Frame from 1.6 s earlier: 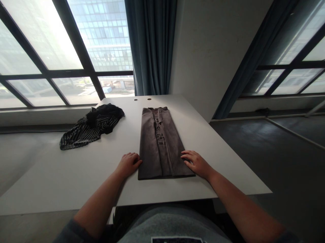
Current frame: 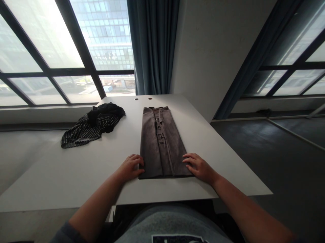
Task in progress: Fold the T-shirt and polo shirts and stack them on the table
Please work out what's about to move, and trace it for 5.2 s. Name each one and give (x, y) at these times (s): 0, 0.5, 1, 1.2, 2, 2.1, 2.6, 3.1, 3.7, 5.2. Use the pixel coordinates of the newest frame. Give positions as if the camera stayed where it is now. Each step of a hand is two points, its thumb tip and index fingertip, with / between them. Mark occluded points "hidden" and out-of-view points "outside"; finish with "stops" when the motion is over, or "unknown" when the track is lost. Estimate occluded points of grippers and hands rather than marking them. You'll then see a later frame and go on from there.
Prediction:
gray-brown T-shirt: (162, 142) (162, 141) (162, 141) (162, 141) (162, 145) (162, 146) (162, 145) (161, 141) (161, 134) (160, 132)
left hand: (144, 171)/(143, 167) (142, 173)/(146, 168) (136, 175)/(145, 172) (138, 174)/(146, 173) (140, 179)/(145, 180) (139, 181)/(146, 180) (138, 179)/(144, 179) (138, 168)/(141, 166) (142, 137)/(141, 139) (144, 155)/(150, 151)
right hand: (187, 166)/(183, 163) (193, 171)/(183, 168) (194, 171)/(184, 168) (194, 173)/(184, 169) (193, 178)/(186, 175) (194, 179)/(184, 175) (191, 180)/(184, 174) (190, 164)/(187, 163) (178, 134)/(177, 134) (182, 152)/(173, 147)

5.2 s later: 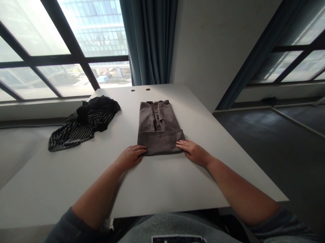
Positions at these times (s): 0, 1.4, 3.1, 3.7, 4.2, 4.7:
gray-brown T-shirt: (159, 130) (162, 144) (163, 152) (163, 147) (163, 152) (164, 154)
left hand: (142, 156)/(149, 151) (132, 147)/(133, 143) (142, 112)/(141, 106) (140, 115)/(137, 105) (139, 128)/(140, 127) (138, 139)/(141, 139)
right hand: (184, 151)/(174, 147) (190, 148)/(185, 143) (168, 111)/(167, 108) (172, 109)/(177, 99) (174, 123)/(175, 124) (184, 134)/(176, 136)

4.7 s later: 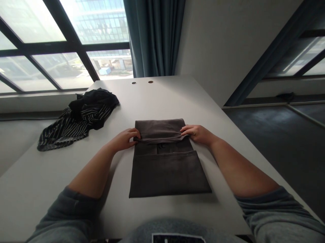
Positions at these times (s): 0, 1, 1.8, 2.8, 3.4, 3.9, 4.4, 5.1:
gray-brown T-shirt: (167, 158) (167, 158) (167, 157) (167, 157) (166, 157) (166, 155) (168, 160) (167, 172)
left hand: (137, 141)/(140, 141) (147, 144)/(152, 133) (145, 132)/(148, 136) (153, 135)/(152, 124) (142, 126)/(139, 119) (141, 124)/(138, 117) (132, 143)/(133, 138) (123, 202)/(139, 196)
right hand: (190, 137)/(181, 138) (178, 141)/(169, 134) (178, 136)/(172, 134) (169, 135)/(169, 122) (176, 126)/(180, 119) (180, 122)/(178, 118) (194, 137)/(195, 132) (211, 181)/(200, 185)

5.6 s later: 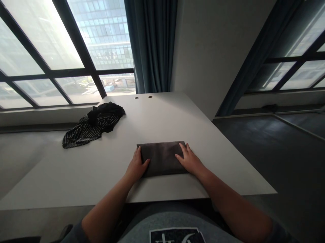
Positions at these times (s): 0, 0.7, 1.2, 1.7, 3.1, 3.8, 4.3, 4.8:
gray-brown T-shirt: (162, 159) (164, 159) (164, 158) (164, 157) (163, 158) (164, 158) (164, 156) (168, 150)
left hand: (148, 159)/(140, 146) (140, 151)/(139, 153) (139, 149)/(137, 151) (142, 148)/(140, 142) (148, 158)/(144, 147) (142, 155)/(140, 154) (142, 151)/(136, 142) (146, 144)/(147, 142)
right hand: (176, 155)/(180, 144) (185, 150)/(183, 147) (187, 148)/(189, 148) (186, 143)/(185, 137) (175, 155)/(178, 144) (181, 152)/(182, 146) (182, 150)/(184, 137) (187, 146)/(184, 140)

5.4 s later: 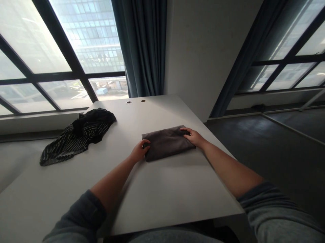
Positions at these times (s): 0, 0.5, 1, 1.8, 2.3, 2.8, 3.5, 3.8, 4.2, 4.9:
gray-brown T-shirt: (168, 143) (176, 115) (174, 120) stops
left hand: (149, 147)/(150, 143) (161, 119)/(162, 115) (162, 121)/(162, 118) (154, 132)/(155, 128) (150, 159)/(152, 149) (132, 167)/(135, 156) (132, 166)/(135, 156) (131, 164)/(135, 157) (118, 153)/(119, 147) (87, 126)/(82, 124)
right hand: (184, 135)/(180, 130) (189, 111)/(186, 106) (189, 117)/(187, 115) (170, 125)/(171, 119) (157, 154)/(155, 144) (163, 165)/(159, 157) (164, 165)/(160, 158) (164, 165)/(160, 158) (165, 165)/(160, 158) (169, 158)/(164, 154)

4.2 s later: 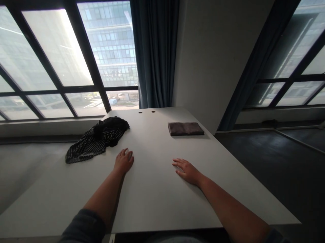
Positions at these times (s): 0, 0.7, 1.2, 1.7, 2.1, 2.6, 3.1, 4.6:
gray-brown T-shirt: (185, 129) (185, 129) (185, 129) (186, 128) (187, 127) (190, 124) (189, 127) (187, 125)
left hand: (132, 157)/(132, 152) (107, 130)/(103, 128) (113, 136)/(109, 133) (115, 138)/(111, 133) (116, 138)/(111, 133) (117, 139)/(112, 133) (117, 139)/(112, 133) (112, 126)/(112, 126)
right hand: (177, 171)/(171, 165) (180, 165)/(175, 161) (181, 163)/(176, 160) (178, 137)/(175, 132) (176, 128)/(175, 124) (180, 120)/(183, 119) (182, 124)/(184, 122) (171, 142)/(170, 141)

